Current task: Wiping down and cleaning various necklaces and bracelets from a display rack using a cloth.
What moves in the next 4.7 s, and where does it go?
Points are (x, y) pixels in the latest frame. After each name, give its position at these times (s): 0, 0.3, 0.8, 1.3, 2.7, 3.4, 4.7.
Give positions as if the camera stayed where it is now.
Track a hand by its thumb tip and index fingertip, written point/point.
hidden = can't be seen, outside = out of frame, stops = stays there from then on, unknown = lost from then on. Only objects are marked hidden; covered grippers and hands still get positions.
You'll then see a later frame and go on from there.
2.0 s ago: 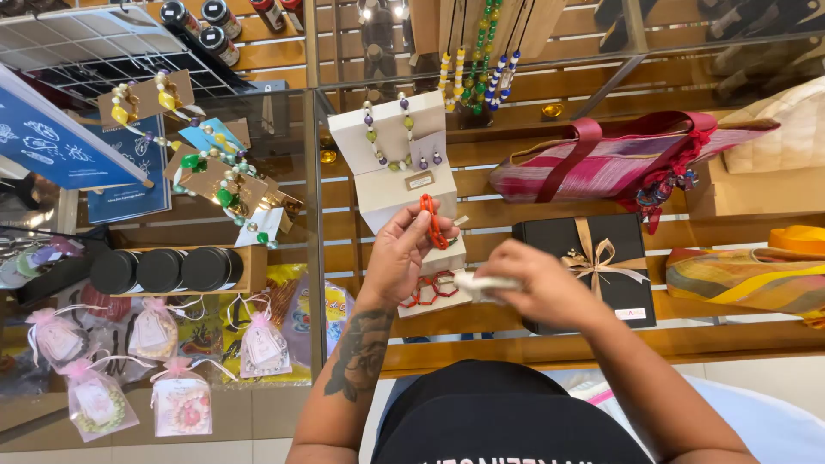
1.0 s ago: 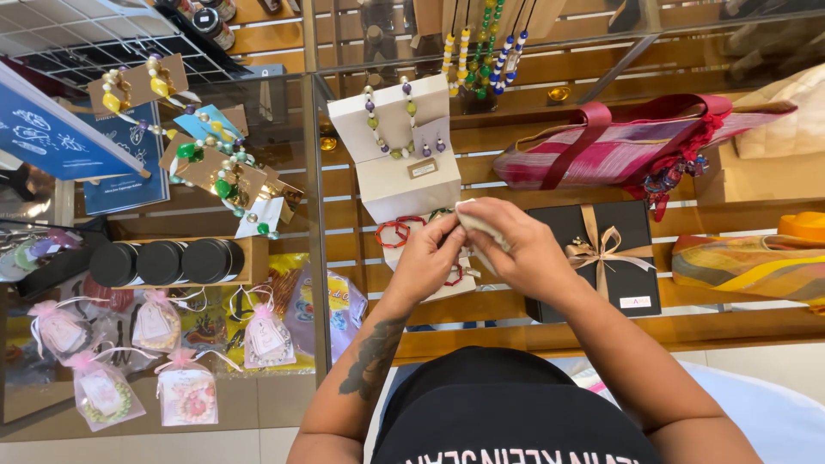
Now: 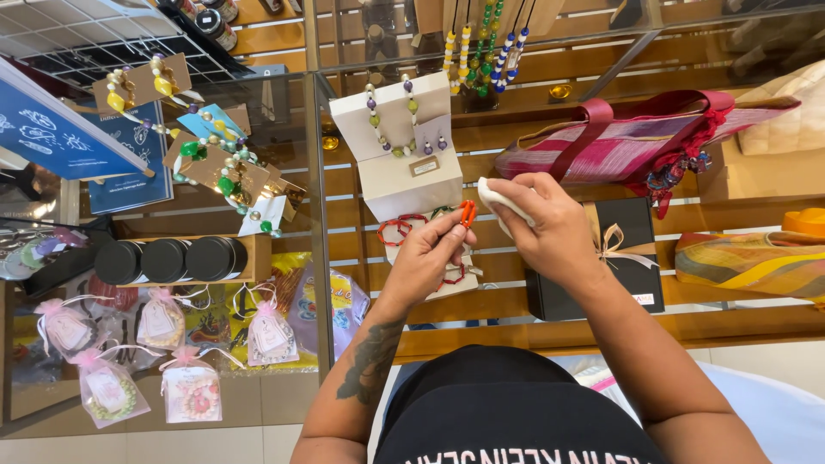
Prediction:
orange beaded bracelet: (467, 214) (468, 217) (440, 211) (445, 218) (453, 273) (434, 224) (430, 225)
white cleaning cloth: (500, 204) (492, 204) (463, 268) (467, 277) (467, 240) (449, 266) (452, 277)
left hand: (459, 230)/(470, 208) (459, 231)/(469, 211) (391, 197)/(439, 183) (410, 202)/(451, 190) (426, 225)/(446, 201) (383, 207)/(415, 182) (390, 208)/(415, 185)
right hand: (496, 207)/(486, 187) (492, 213)/(480, 194) (464, 275)/(448, 260) (463, 284)/(449, 266) (462, 265)/(454, 231) (454, 288)/(434, 272) (453, 291)/(442, 269)

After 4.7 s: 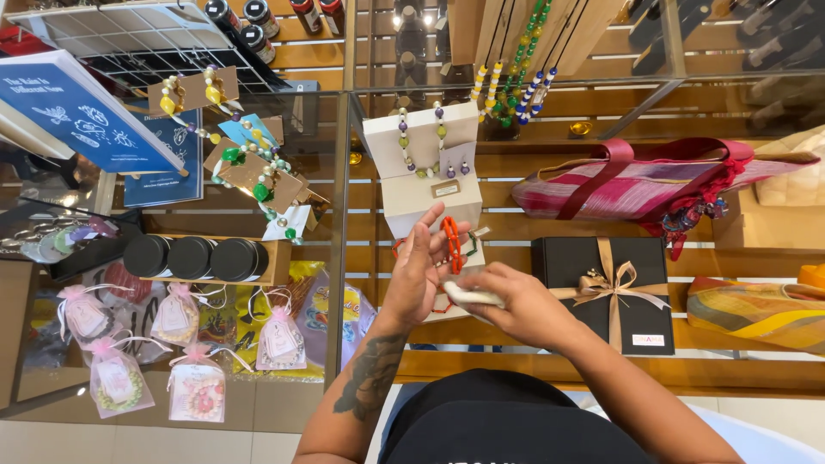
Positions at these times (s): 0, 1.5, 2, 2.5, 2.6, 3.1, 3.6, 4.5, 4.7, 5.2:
orange beaded bracelet: (452, 244) (463, 254) (470, 280) (461, 267) (468, 262) (458, 257) (445, 245) (461, 243) (450, 237) (494, 243)
white cleaning cloth: (469, 296) (470, 295) (480, 251) (496, 260) (495, 250) (494, 258) (478, 294) (497, 247) (475, 291) (526, 285)
left hand: (417, 224)/(439, 203) (432, 230)/(449, 211) (440, 237)/(461, 216) (433, 234)/(455, 215) (441, 235)/(462, 216) (425, 231)/(449, 213) (414, 224)/(433, 208) (418, 223)/(446, 203) (420, 221)/(435, 199) (498, 251)/(506, 211)
right hand: (469, 310)/(461, 287) (470, 320)/(457, 301) (476, 274)/(469, 245) (492, 266)/(482, 241) (489, 256)/(482, 228) (491, 264)/(484, 241) (477, 304)/(470, 286) (490, 251)/(484, 223) (474, 302)/(468, 286) (507, 269)/(489, 238)

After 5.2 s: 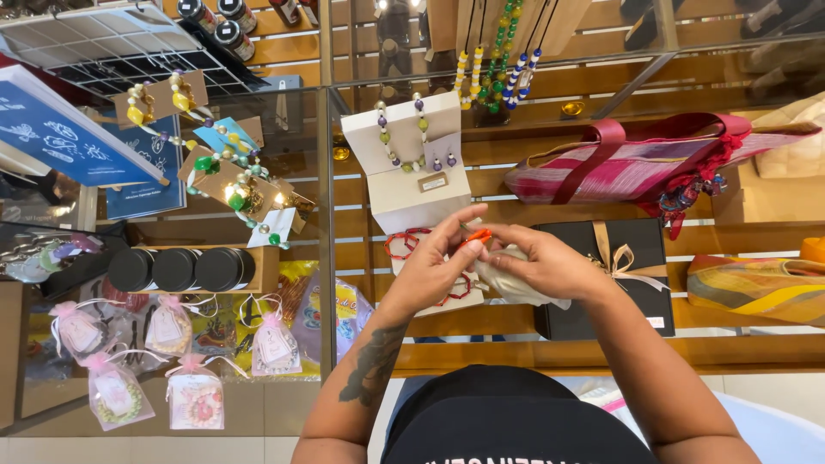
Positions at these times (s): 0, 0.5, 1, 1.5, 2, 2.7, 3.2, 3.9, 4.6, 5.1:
orange beaded bracelet: (477, 238) (480, 226) (459, 211) (495, 177) (556, 96) outside outside stops
white cleaning cloth: (513, 278) (525, 262) (520, 274) (542, 229) (593, 127) outside outside outside outside outside
left hand: (480, 246)/(487, 205) (475, 209)/(480, 183) (462, 196)/(463, 173) (492, 161)/(488, 139) (551, 68)/(542, 43) outside outside outside outside (517, 58)/(514, 30)
right hand: (493, 263)/(474, 233) (512, 235)/(500, 230) (504, 257)/(480, 232) (538, 208)/(518, 179) (601, 105)/(590, 71) outside outside outside outside outside

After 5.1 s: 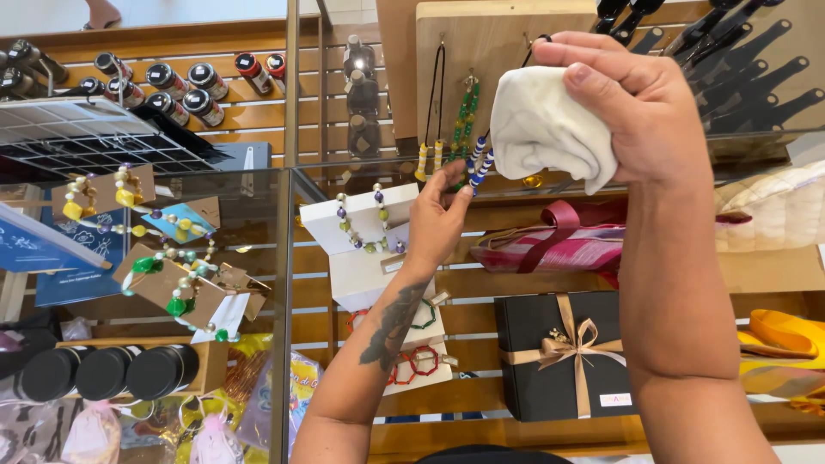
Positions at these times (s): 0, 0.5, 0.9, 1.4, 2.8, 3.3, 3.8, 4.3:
white cleaning cloth: (548, 126) (540, 253) (439, 357) (466, 380) (431, 409) (446, 443) (460, 434) (450, 441)
blue and white beaded cord necklace: (480, 164) (458, 321) outside outside (332, 418) outside (396, 457) (395, 447)
left hand: (467, 194)/(463, 166) (479, 273)/(481, 240) (491, 383)/(509, 367) (462, 417)/(495, 401) (404, 372)/(447, 339) (405, 382)/(443, 338) (388, 374)/(422, 334) (388, 373)/(420, 326)
right hand: (567, 75)/(551, 51) (582, 203)/(544, 152) (441, 318)/(407, 286) (507, 353)/(443, 276) (424, 461)/(413, 417) (447, 462)/(445, 419) (462, 461)/(445, 425) (448, 461)/(431, 431)

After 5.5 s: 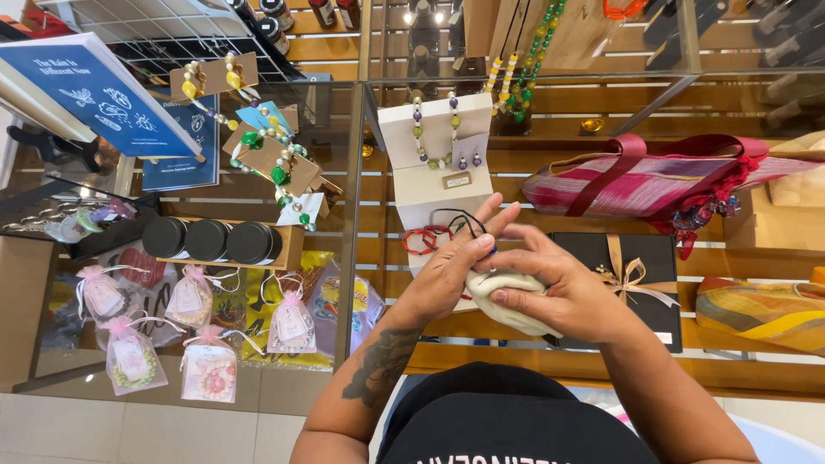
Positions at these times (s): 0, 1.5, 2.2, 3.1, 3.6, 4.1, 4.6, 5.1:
white cleaning cloth: (508, 298) (510, 302) (529, 273) (520, 283) (506, 285) (505, 312) (495, 312) (503, 282)
blue and white beaded cord necklace: (480, 245) (464, 231) (467, 297) (467, 246) (479, 249) (476, 229) (481, 252) (497, 218)
left hand: (494, 242)/(520, 206) (480, 231)/(508, 199) (490, 251)/(509, 254) (445, 198)/(473, 200) (468, 202)/(494, 201) (493, 219)/(514, 214) (493, 220)/(509, 216) (454, 223)/(512, 248)
right hand: (494, 301)/(476, 270) (513, 269)/(491, 255) (542, 250)/(519, 233) (517, 289)/(508, 270) (502, 305)/(499, 284) (483, 300)/(472, 269) (475, 293)/(464, 275) (500, 257)/(490, 224)

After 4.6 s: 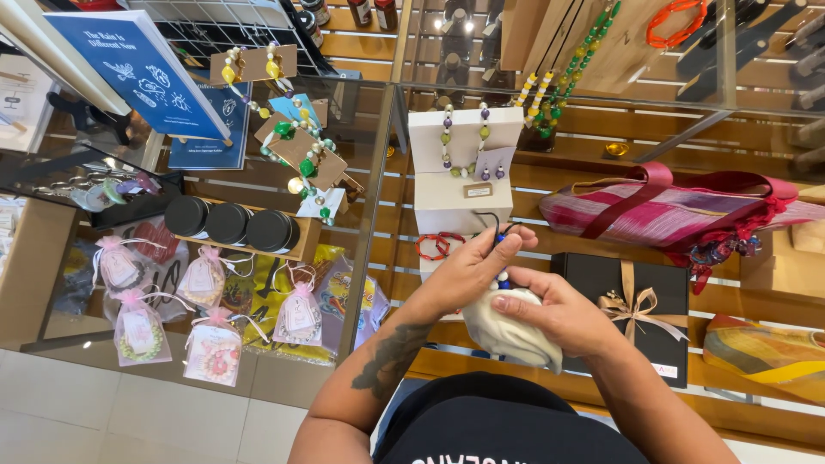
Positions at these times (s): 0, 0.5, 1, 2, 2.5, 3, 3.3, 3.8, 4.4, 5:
white cleaning cloth: (511, 327) (521, 298) (555, 272) (495, 302) (519, 265) (543, 290) (510, 315) (519, 264) (530, 301) (507, 307)
blue and white beaded cord necklace: (501, 266) (520, 234) (500, 298) (496, 242) (506, 283) (500, 272) (495, 252) (511, 290) (492, 256) (498, 246)
left hand: (518, 236)/(533, 232) (476, 234)/(531, 265) (487, 233)/(540, 242) (485, 227)/(518, 226) (490, 229)/(537, 241) (505, 245)/(523, 243) (497, 232)/(517, 225) (476, 221)/(537, 238) (500, 241)/(514, 227) (462, 217)/(525, 225)
right hand: (492, 306)/(482, 287) (521, 273)/(513, 239) (569, 254)/(555, 230) (501, 329)/(489, 291) (519, 297)/(511, 258) (553, 304)/(539, 276) (519, 336)/(508, 322) (509, 294)/(506, 248) (535, 310)/(518, 290) (512, 328)/(497, 306)

